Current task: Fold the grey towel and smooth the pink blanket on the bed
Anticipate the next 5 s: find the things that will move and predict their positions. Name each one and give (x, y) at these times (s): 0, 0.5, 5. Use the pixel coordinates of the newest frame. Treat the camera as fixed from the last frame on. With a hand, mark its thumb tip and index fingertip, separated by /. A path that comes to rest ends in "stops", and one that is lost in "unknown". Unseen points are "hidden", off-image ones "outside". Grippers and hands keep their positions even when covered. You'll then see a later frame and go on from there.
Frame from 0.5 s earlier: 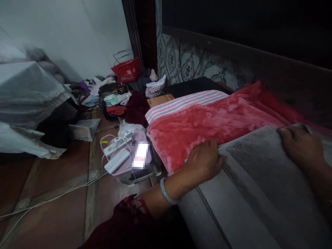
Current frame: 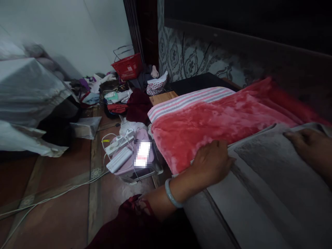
grey towel with pale stripes: (285, 201) (299, 225) outside
right hand: (284, 132)/(287, 138) (274, 155)/(274, 140) unknown

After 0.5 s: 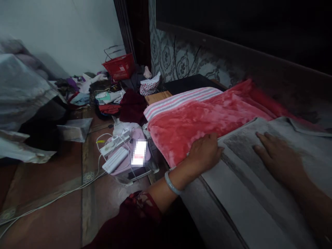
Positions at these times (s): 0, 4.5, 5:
grey towel with pale stripes: (275, 197) outside outside

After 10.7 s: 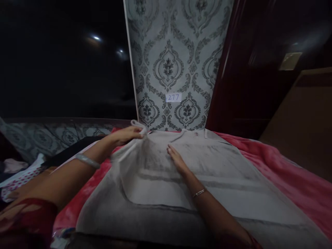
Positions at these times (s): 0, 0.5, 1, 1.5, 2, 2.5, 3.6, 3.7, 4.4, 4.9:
grey towel with pale stripes: (182, 176) (191, 178) (187, 178) (191, 177) (187, 176) (189, 176) (195, 175) stops
left hand: (147, 134)/(146, 131) (177, 155)/(180, 155) (160, 156)/(159, 151) (160, 158)/(155, 148) (162, 164)/(154, 151) (161, 177)/(150, 157) (169, 157)/(170, 150) (175, 156)/(176, 148) (186, 154)/(188, 147) (191, 151)/(194, 145)
right hand: (167, 148)/(166, 144) (186, 157)/(181, 154) (191, 157)/(187, 148) (204, 180)/(196, 162) (200, 182)/(193, 170) (202, 181)/(197, 171) (160, 199)/(152, 180) (160, 198)/(152, 179) (162, 198)/(154, 180) (175, 191)/(167, 175)

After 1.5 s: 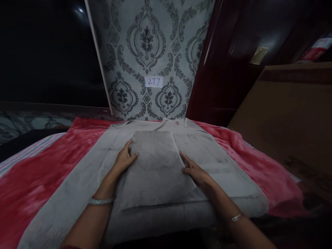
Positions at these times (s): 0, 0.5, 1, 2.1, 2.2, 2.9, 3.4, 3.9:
left hand: (137, 153)/(132, 142) (140, 160)/(131, 146) (138, 176)/(125, 154) (148, 151)/(149, 143) (155, 149)/(156, 140) (166, 146)/(168, 139) (171, 143)/(174, 136) (173, 146)/(176, 140)
right hand: (183, 172)/(176, 153) (180, 175)/(173, 162) (182, 172)/(177, 163) (136, 203)/(127, 181) (136, 202)/(127, 180) (139, 201)/(129, 182) (154, 190)/(145, 173) (161, 225)/(147, 197)

